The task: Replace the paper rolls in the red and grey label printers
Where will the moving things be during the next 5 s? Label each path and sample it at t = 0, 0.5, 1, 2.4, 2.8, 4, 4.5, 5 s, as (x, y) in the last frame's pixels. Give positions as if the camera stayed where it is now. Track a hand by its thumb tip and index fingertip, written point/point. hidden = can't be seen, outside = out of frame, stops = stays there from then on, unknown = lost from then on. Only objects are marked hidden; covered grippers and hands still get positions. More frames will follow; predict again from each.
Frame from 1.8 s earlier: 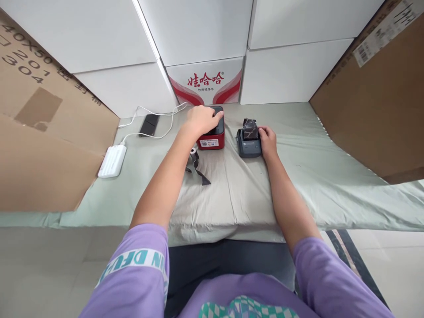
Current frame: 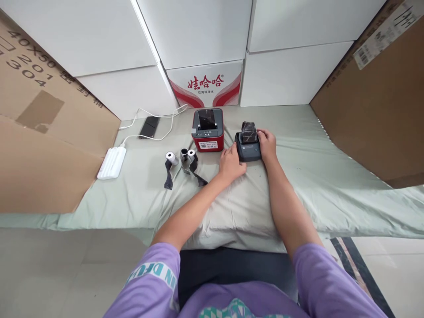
grey label printer: (248, 147) (249, 147) (247, 145) (243, 144) (241, 146) (230, 147) (230, 147) (237, 146)
paper roll with dark printed strip: (248, 133) (248, 133) (248, 133) (249, 134) (253, 102) (202, 160) stops
white paper roll with dark strip: (192, 155) (192, 155) (192, 155) (192, 155) (192, 155) (192, 155) (205, 112) hidden
right hand: (258, 131)/(255, 132) (267, 130)/(262, 132) (260, 128)/(256, 125) (249, 143)/(248, 136) (252, 111)/(254, 102) (192, 156)/(194, 153) (206, 111)/(209, 116) unknown

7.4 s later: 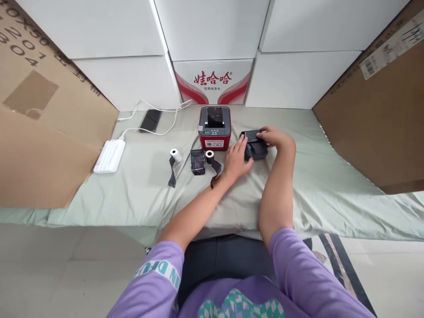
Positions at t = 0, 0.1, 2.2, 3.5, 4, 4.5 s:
paper roll with long dark strip: hidden hidden hidden (217, 115) (212, 108) hidden
right hand: (255, 137)/(257, 133) (254, 138)/(256, 131) (266, 124)/(262, 128) stops

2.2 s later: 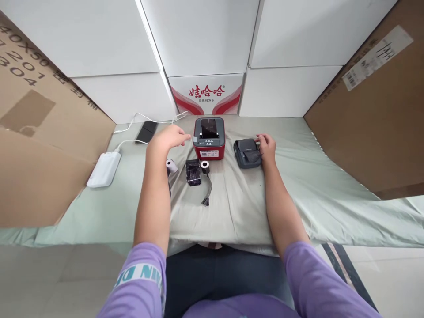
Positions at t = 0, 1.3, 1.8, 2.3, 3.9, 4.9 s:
paper roll with long dark strip: hidden (211, 126) (203, 121) hidden hidden hidden
white paper roll: (172, 166) (172, 166) (172, 166) (172, 166) (211, 129) (212, 133)

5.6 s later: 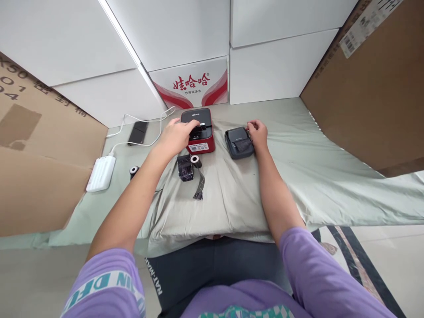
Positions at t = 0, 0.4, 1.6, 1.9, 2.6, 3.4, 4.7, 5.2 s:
left hand: (185, 132)/(199, 125) (190, 128)/(199, 115) (199, 159)/(200, 154) (199, 162)/(199, 158) (247, 152)/(230, 138) (235, 150)/(230, 139) stops
right hand: (249, 124)/(247, 125) (248, 123)/(247, 125) (248, 124)/(247, 125) (248, 124)/(247, 125) (248, 123)/(247, 125) (250, 125)/(248, 127) (244, 128)/(245, 122) (245, 138)/(245, 132)

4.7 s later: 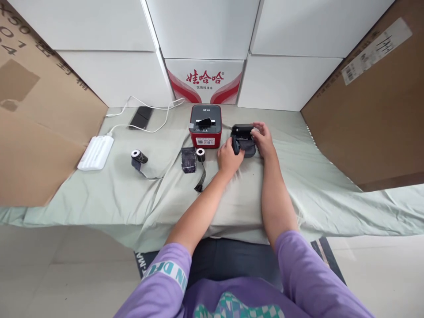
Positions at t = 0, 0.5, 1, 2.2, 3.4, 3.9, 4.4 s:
paper roll with dark printed strip: (201, 155) (201, 155) (201, 155) (201, 155) hidden hidden (213, 139)
white paper roll with dark strip: (244, 139) (247, 140) (245, 135) (245, 133) (166, 143) (170, 174) (170, 174)
right hand: (251, 130)/(251, 125) (249, 141)/(249, 135) (242, 139)/(246, 134) (243, 133)/(246, 130) (167, 146)/(165, 139) (176, 156)/(178, 153) (214, 144)/(211, 136)

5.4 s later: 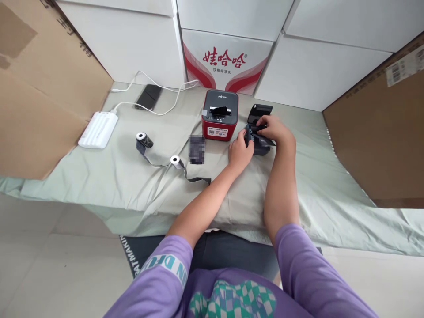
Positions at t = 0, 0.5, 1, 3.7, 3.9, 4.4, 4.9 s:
right hand: (258, 133)/(258, 126) (266, 112)/(265, 106) unknown

